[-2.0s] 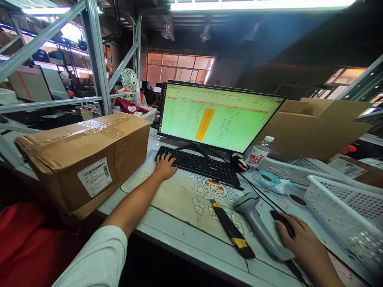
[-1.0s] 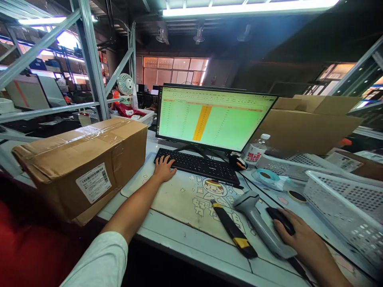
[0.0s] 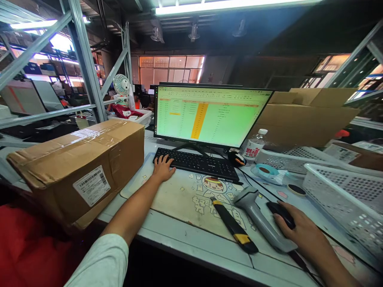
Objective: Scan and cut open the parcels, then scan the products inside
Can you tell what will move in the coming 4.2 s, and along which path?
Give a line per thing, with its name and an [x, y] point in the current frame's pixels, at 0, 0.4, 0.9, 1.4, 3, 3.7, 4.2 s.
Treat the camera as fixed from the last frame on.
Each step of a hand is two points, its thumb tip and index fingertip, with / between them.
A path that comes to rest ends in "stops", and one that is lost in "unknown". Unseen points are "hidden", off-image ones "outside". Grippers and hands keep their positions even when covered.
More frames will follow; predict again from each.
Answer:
taped cardboard parcel: [84, 169] [84, 169] [84, 169] [91, 162] [119, 177] [124, 178] [81, 174]
black computer mouse: [281, 214] [282, 214] [281, 215] [287, 221] stops
black and yellow utility knife: [234, 226] [234, 226] [234, 226] [234, 226] [203, 192] [227, 280] [163, 214]
left hand: [175, 168]/[173, 160] [175, 168]/[173, 160] [186, 169]/[189, 158] [47, 148]/[34, 138] [77, 138]/[86, 136] [84, 140]/[92, 139] [8, 191]/[18, 175]
right hand: [276, 213]/[278, 203] [277, 212]/[275, 204] [277, 213]/[274, 204] [292, 209]/[292, 197] [179, 160]/[190, 179] [197, 207]/[196, 219] [154, 186]/[159, 191]

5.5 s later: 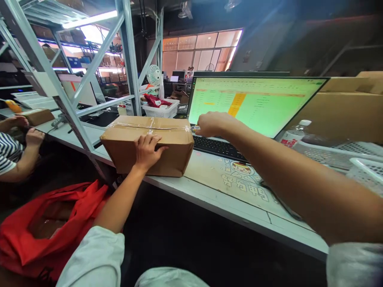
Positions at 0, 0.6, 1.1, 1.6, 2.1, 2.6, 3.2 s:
taped cardboard parcel: [150, 144] [149, 147] [151, 145] [158, 148] [157, 150] [165, 151] [161, 148]
black and yellow utility knife: [196, 128] [117, 118] [148, 128] [233, 172] [227, 177] stops
left hand: [165, 145]/[160, 139] [168, 147]/[162, 140] [168, 146]/[163, 139] [175, 150]/[169, 146] [175, 152]/[169, 149] [173, 157]/[168, 149] [146, 178]/[144, 172]
right hand: [193, 135]/[194, 128] [135, 119]/[130, 117] [165, 125]/[163, 128] [227, 176]/[222, 172] [174, 135]/[174, 125] [173, 120]/[178, 123] unknown

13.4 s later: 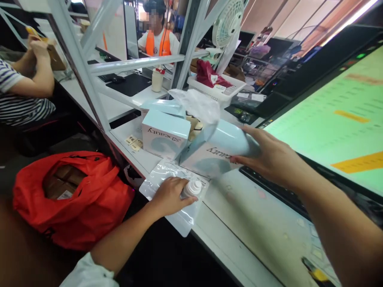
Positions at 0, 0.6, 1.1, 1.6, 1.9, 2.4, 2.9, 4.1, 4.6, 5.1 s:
small white bottle: [191, 189] [190, 187] [190, 186] [179, 179] [178, 177] [192, 188] [189, 192] [268, 211] outside hidden
clear bubble wrap: [196, 104] [196, 104] [196, 104] [196, 104] [196, 104] [196, 104] [196, 104] [196, 104] [316, 146] outside
light blue beauty box: [218, 150] [233, 144] [230, 149] stops
left hand: [196, 198]/[191, 187] [193, 194]/[190, 186] [193, 194]/[190, 186] [188, 187]/[182, 184] [187, 185]/[181, 184] [194, 196]/[191, 186] [188, 194]/[187, 187] [210, 194]/[213, 176] [273, 113]/[223, 141] outside
right hand: [228, 155]/[233, 127] [241, 144]/[246, 123] [236, 146]/[253, 113] [181, 154]/[181, 140] [180, 153]/[182, 149] [206, 193]/[201, 179] [186, 195]/[189, 185] [268, 201]/[269, 186] outside unknown

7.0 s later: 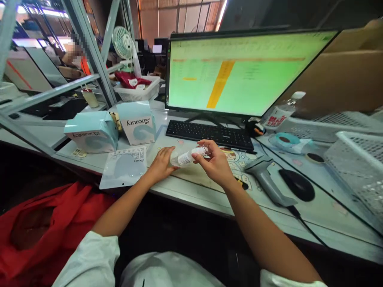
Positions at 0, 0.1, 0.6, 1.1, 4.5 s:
gray barcode scanner: [267, 180] [267, 180] [267, 180] [267, 180] [264, 162]
small white bottle: [190, 156] [191, 161] [187, 141] [171, 142] hidden
clear bubble wrap: [178, 158] [179, 159] [176, 139] [170, 144] hidden
light blue beauty box: [138, 122] [138, 122] [138, 122] [138, 122] [168, 178]
left hand: [179, 167]/[176, 147] [178, 171]/[173, 152] [178, 153]/[177, 144] [166, 135]/[169, 136] [145, 178]/[147, 179]
right hand: [191, 153]/[195, 144] [189, 160]/[193, 151] [184, 146]/[187, 134] [172, 151]/[175, 135] [263, 171]/[268, 175]

